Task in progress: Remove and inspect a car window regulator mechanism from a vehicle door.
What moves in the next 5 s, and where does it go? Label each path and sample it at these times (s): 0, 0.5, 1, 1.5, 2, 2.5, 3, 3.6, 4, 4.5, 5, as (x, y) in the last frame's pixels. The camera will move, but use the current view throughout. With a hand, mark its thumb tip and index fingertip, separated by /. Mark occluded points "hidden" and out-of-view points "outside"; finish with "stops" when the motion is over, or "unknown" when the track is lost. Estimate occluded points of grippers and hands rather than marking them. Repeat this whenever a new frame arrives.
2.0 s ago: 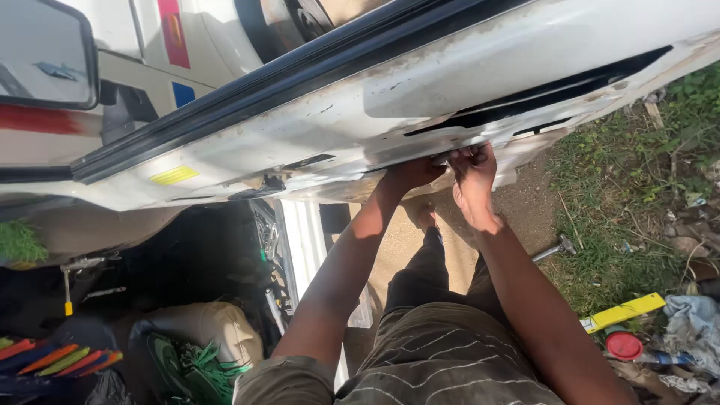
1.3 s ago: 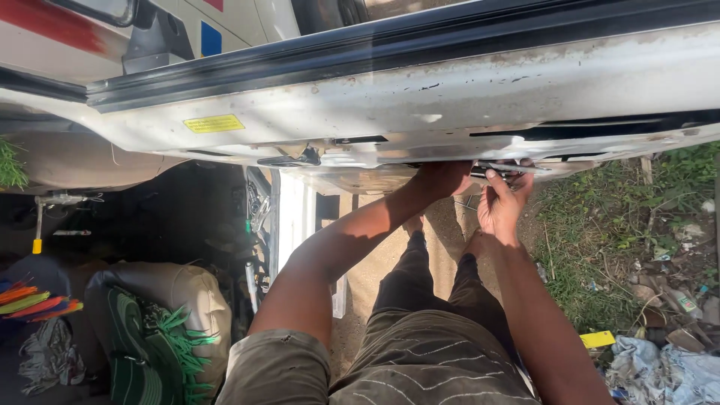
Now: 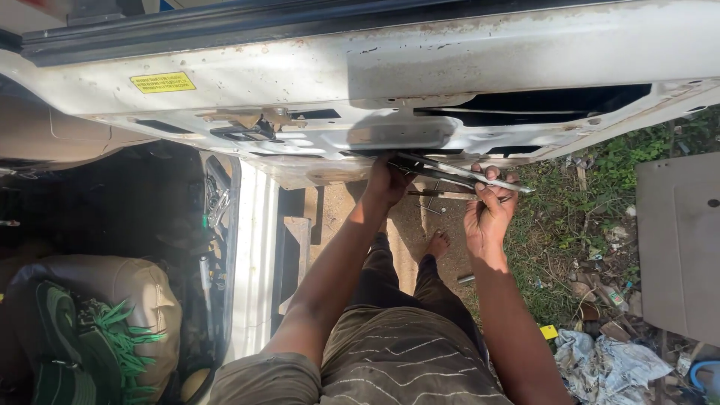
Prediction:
metal window regulator with toothed gear: (428, 169) (426, 166) (474, 167) (508, 200) (546, 228) (535, 266) (496, 351) (448, 389) (458, 401) outside outside
left hand: (393, 152)/(406, 146) (392, 152)/(403, 148) (463, 164)/(459, 163) (510, 200)/(500, 192) (557, 230)/(542, 220) (525, 255)/(521, 256) (308, 297)/(366, 288) (291, 378)/(339, 386) outside outside outside
right hand: (479, 186)/(508, 175) (478, 184)/(510, 172) (565, 183)/(586, 184) (608, 238)/(627, 238) (665, 301)/(677, 301) (684, 312)/(674, 305) outside/(700, 365) outside/(648, 402) (669, 395)/(635, 363) (635, 351)/(621, 338) outside

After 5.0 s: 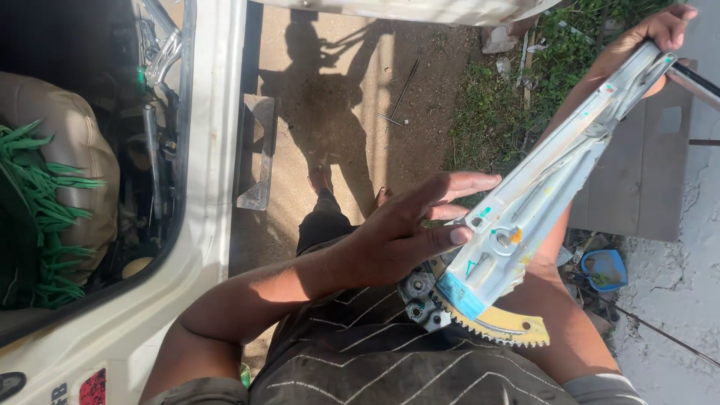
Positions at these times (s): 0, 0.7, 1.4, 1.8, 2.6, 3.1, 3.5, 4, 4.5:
metal window regulator with toothed gear: (551, 180) (564, 173) (558, 156) (540, 167) (522, 142) (552, 143) (533, 130) (520, 135) (449, 149)
left hand: (465, 233)/(481, 182) (468, 205)/(495, 172) (466, 177)/(496, 139) (460, 192)/(474, 150) (418, 128)/(436, 189) (479, 163)/(435, 183) (456, 138)/(442, 177) (431, 150)/(426, 198) (372, 180)/(371, 209)
right hand: (559, 173)/(508, 164) (563, 161)/(542, 147) (665, 49)/(635, 33) (714, 68)/(697, 47) outside outside outside/(702, 14) (670, 77)/(661, 17) (584, 93)/(599, 76)

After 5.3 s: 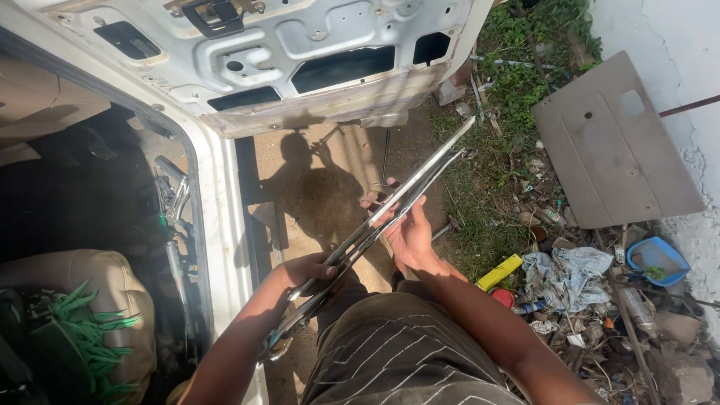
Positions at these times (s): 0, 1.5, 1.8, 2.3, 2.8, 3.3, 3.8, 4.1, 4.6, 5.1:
metal window regulator with toothed gear: (366, 236) (467, 213) (462, 212) (468, 232) (468, 222) (462, 220) (448, 237) (433, 214) (447, 147) (358, 119)
left hand: (331, 271)/(335, 286) (301, 88)/(312, 94) (322, 106)/(327, 108) (308, 98)/(312, 98) (295, 136)/(301, 132) (288, 139)/(293, 139) (285, 132)/(290, 127) (303, 143)/(309, 137) (356, 196)/(365, 178) (314, 201)/(308, 168)
right hand: (420, 198)/(387, 186) (463, 214)/(456, 213) (455, 218)/(451, 219) (465, 239)/(464, 248) (465, 222)/(460, 234) (458, 223)/(458, 239) (444, 230)/(449, 237) (428, 196)/(425, 213) (440, 152)/(425, 136) (372, 119)/(361, 74)

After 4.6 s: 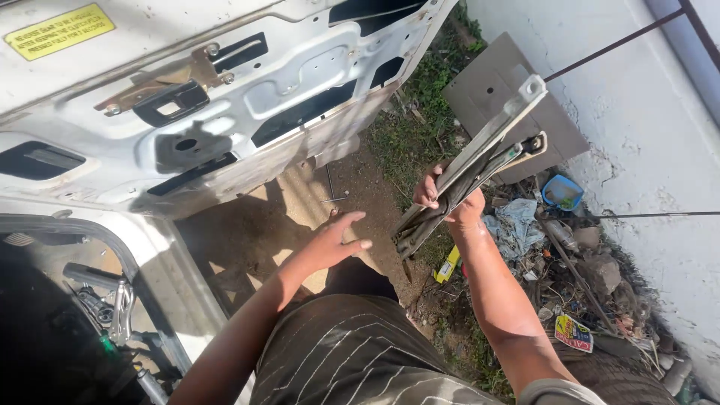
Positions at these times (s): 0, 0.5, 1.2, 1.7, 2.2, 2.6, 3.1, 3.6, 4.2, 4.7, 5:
metal window regulator with toothed gear: (467, 178) (385, 179) (365, 159) (292, 207) (287, 244) (314, 229) (323, 241) (321, 246) (313, 254) (296, 247) (296, 242)
left hand: (366, 242)/(361, 218) (344, 272)/(317, 236) (341, 252)/(321, 242) (290, 259)/(299, 249) (283, 298)/(297, 292) (300, 320)/(295, 315) (276, 341)/(251, 348) (265, 354)/(243, 348) (260, 355)/(244, 349) (275, 342)/(261, 331) (283, 333)/(277, 327)
right hand: (462, 184)/(438, 170) (425, 185)/(391, 136) (403, 142)/(361, 112) (356, 183)/(332, 158) (307, 141)/(307, 80) (357, 137)/(367, 70) (416, 123)/(425, 58) (428, 122)/(448, 57) (419, 134)/(429, 67) (338, 183)/(334, 127) (321, 198)/(294, 157)

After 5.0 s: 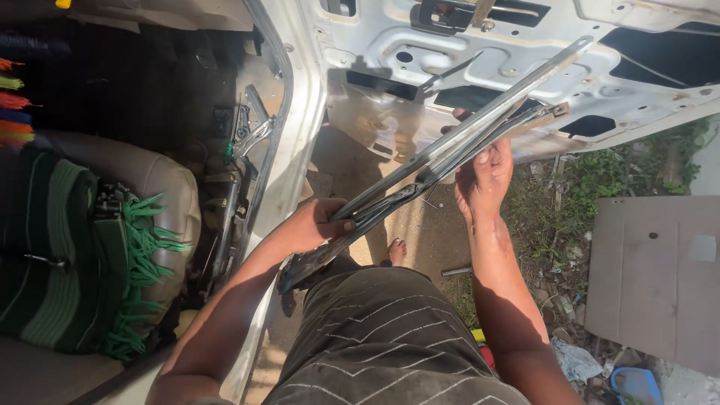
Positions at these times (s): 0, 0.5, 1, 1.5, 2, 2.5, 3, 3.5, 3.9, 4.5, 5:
metal window regulator with toothed gear: (425, 174) (368, 187) (330, 172) (243, 152) (169, 172) (191, 180) (260, 145) (276, 121) (284, 101) (300, 84) (255, 111)
left hand: (356, 227)/(351, 223) (312, 219)/(330, 234) (259, 228)/(312, 238) (234, 219)/(276, 201) (182, 240)/(220, 212) (193, 243)/(228, 218) (269, 216)/(239, 188) (278, 194)/(255, 170) (283, 181)/(259, 155) (298, 175)/(281, 148) (272, 156)/(245, 148)
right hand: (483, 153)/(482, 116) (409, 148)/(415, 119) (357, 131)/(364, 103) (259, 96)/(248, 85) (291, 186)/(278, 168) (327, 191)/(335, 198) (301, 234)/(285, 218) (306, 228)/(291, 222) (301, 222)/(293, 211) (315, 199)/(301, 165) (337, 191)/(328, 205)

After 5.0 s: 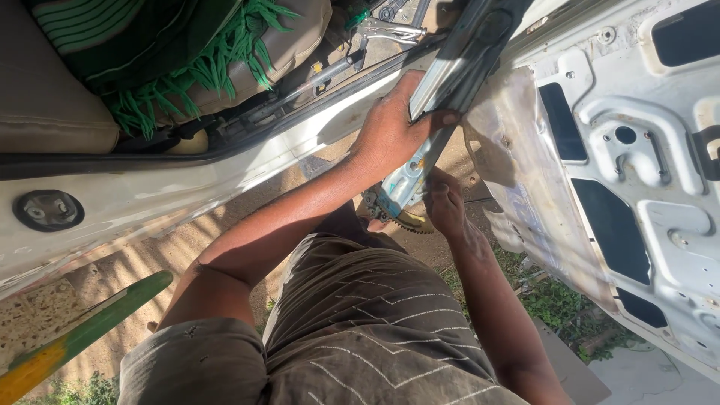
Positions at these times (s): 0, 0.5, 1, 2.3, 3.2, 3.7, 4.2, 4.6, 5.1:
metal window regulator with toothed gear: (470, 51) (441, 49) (337, 61) (340, 15) (475, 161) (500, 235) (443, 217) (468, 226) (501, 220)
black window crank handle: hidden hidden hidden hidden (438, 316) (427, 353) (435, 346) (424, 332) (425, 389)
left hand: (453, 121)/(434, 82) (427, 114)/(409, 85) (334, 142)/(330, 122) (315, 76)/(337, 81) (455, 190)/(460, 193) (470, 261)/(472, 261) (412, 272)/(443, 250) (434, 273)/(453, 259) (464, 233)/(472, 268)
right hand: (441, 184)/(414, 179) (393, 191)/(397, 165) (411, 175)/(404, 174) (409, 26)/(402, 10) (424, 322)/(438, 301) (410, 359)/(427, 337) (426, 353)/(440, 330) (412, 337)/(424, 315) (399, 398)/(440, 376)

